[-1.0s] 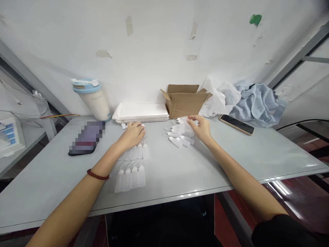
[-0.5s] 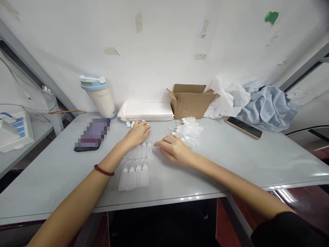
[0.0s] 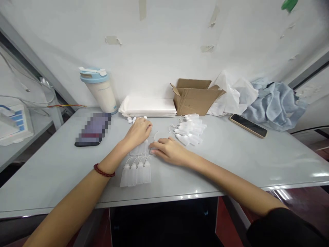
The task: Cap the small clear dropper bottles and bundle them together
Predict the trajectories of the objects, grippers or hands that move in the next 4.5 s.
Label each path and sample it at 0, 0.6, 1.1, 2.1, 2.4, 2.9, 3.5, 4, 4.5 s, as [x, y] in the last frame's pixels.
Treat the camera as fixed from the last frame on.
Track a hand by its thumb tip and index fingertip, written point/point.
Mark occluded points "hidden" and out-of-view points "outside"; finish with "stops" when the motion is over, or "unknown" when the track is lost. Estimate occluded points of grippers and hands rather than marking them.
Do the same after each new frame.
small clear dropper bottle: [153, 148] [171, 134] [167, 134] [168, 138] [169, 137] [169, 138] [166, 135] stops
white needle-tip cap: hidden [155, 127] [160, 130] [161, 133] stops
left hand: [150, 126]/[152, 129] [157, 126]/[154, 126] [161, 129]/[163, 129] [164, 131]/[162, 137] [165, 135]/[164, 137] [166, 135]/[165, 139] [165, 133]/[163, 135] [165, 129]/[164, 137] [166, 136]/[164, 135]
right hand: [153, 151]/[150, 149] [166, 136]/[167, 134] [166, 133]/[172, 133] [167, 131]/[170, 133] [167, 130]/[170, 133] [167, 130]/[170, 134] [166, 131]/[167, 140] stops

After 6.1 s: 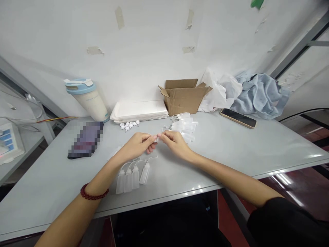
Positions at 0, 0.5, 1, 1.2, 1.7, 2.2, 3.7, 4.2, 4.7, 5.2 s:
small clear dropper bottle: [160, 137] [160, 137] [162, 139] [161, 138] [164, 141] [165, 142] hidden hidden hidden hidden
small clear dropper bottle: [145, 174] [145, 174] [145, 174] [145, 174] [145, 174] [145, 174] [145, 174] [150, 173] [160, 146] [161, 136]
white needle-tip cap: hidden hidden hidden hidden hidden hidden [144, 134] [148, 135] [143, 125] [151, 129]
left hand: [161, 136]/[155, 147] [161, 135]/[154, 147] [159, 140]/[158, 145] [159, 136]/[156, 147] [162, 139]/[154, 151] [162, 144]/[151, 153] [145, 135]/[145, 134] [149, 136]/[150, 136] [146, 125]/[144, 123] [154, 130]/[153, 131]
right hand: [158, 133]/[165, 143] [159, 133]/[162, 143] [157, 132]/[162, 144] [158, 132]/[163, 144] [161, 131]/[166, 145] [162, 133]/[169, 144] [150, 165]/[146, 161] [148, 191]/[144, 182] [153, 150]/[154, 148] [158, 138]/[165, 137]

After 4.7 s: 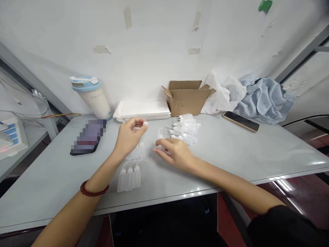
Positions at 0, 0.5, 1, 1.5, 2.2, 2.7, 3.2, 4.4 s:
small clear dropper bottle: [162, 146] [164, 136] [161, 140] [162, 139] [164, 139] [166, 139] [162, 137] [163, 137]
white needle-tip cap: [145, 124] [153, 128] [156, 133] [157, 136] stops
left hand: [149, 124]/[147, 123] [156, 129]/[156, 130] [158, 133]/[157, 137] [161, 135]/[154, 144] [162, 134]/[161, 139] [162, 137]/[162, 138] [161, 132]/[156, 140] [161, 134]/[156, 144]
right hand: [155, 150]/[156, 148] [160, 138]/[167, 137] [160, 143]/[167, 141] [161, 136]/[167, 137] [162, 132]/[167, 136] [163, 132]/[167, 137] [161, 135]/[163, 140] [164, 133]/[167, 143]

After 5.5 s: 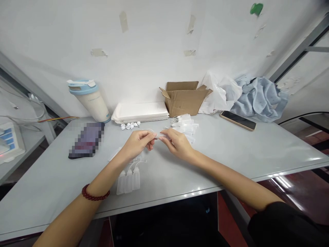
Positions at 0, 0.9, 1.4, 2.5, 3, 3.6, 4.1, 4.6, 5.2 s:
small clear dropper bottle: [161, 137] [164, 139] [162, 139] [163, 133] [182, 121] [183, 121] [181, 123] hidden hidden
small clear dropper bottle: [141, 156] [141, 156] [141, 156] [141, 156] [141, 156] [141, 156] [141, 156] [139, 153] [147, 147]
white needle-tip cap: [155, 136] [158, 137] [158, 138] [159, 133] [177, 117] [178, 118] hidden hidden hidden
white needle-tip cap: hidden hidden hidden hidden hidden [128, 128] [137, 131] [139, 129] [140, 129]
left hand: [159, 133]/[154, 144] [162, 138]/[161, 141] [162, 135]/[155, 148] [152, 134]/[154, 136] [122, 130]/[126, 127] [126, 134]/[130, 132] [138, 134]/[138, 129] [143, 132]/[140, 128] [145, 132]/[141, 128]
right hand: [161, 138]/[159, 135] [163, 130]/[169, 142] [163, 132]/[168, 144] [163, 132]/[164, 134] [180, 120]/[181, 120] [181, 121]/[181, 120] [179, 122]/[179, 119] [147, 160]/[141, 152] [147, 157]/[145, 153]

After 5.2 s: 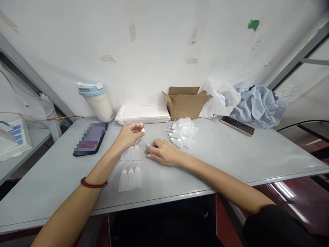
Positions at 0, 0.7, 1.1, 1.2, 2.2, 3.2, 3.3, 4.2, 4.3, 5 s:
small clear dropper bottle: [150, 147] [162, 139] [159, 143] [159, 143] [161, 141] stops
white needle-tip cap: [143, 130] [151, 135] [155, 134] [155, 135] [156, 137] stops
left hand: [148, 133]/[144, 129] [155, 136]/[151, 135] [157, 134]/[155, 133] [158, 135]/[156, 133] [159, 135]/[159, 136] [160, 138]/[159, 139] [159, 140]/[158, 137] [160, 137]/[158, 144] [160, 137]/[156, 144] [160, 140]/[158, 138]
right hand: [148, 157]/[146, 154] [161, 142]/[161, 142] [159, 147]/[161, 146] [159, 147]/[161, 147] [160, 139]/[167, 138] [160, 139]/[166, 139] [160, 140]/[166, 139] [161, 138]/[166, 138] [160, 139]/[164, 138] [161, 134]/[166, 143]

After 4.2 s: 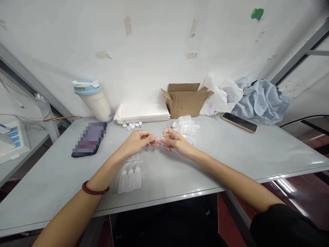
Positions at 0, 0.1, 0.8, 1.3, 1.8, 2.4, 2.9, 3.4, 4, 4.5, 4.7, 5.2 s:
small clear dropper bottle: [161, 141] [161, 140] [162, 138] [162, 138] [164, 136] [165, 137] [164, 136] [165, 137] [172, 128] [183, 122] stops
white needle-tip cap: [156, 138] [156, 138] [156, 137] [155, 137] [158, 138] [159, 137] [159, 137] [159, 139] [165, 126] hidden hidden hidden
left hand: [159, 136]/[158, 143] [159, 136]/[155, 143] [160, 139]/[158, 137] [159, 133]/[157, 141] [160, 137]/[156, 147] [163, 138]/[160, 143] [161, 136]/[160, 146] [161, 140]/[158, 151] [153, 132]/[154, 134] [126, 129]/[132, 126] [126, 131]/[132, 127] [130, 132]/[134, 129]
right hand: [160, 137]/[166, 137] [159, 138]/[163, 137] [161, 133]/[166, 142] [160, 138]/[159, 136] [165, 132]/[164, 137] [162, 132]/[164, 136] [163, 134]/[161, 136] [163, 131]/[172, 141] [170, 124]/[169, 130] [181, 121]/[179, 117] [182, 121]/[179, 118] [161, 143]/[157, 138]

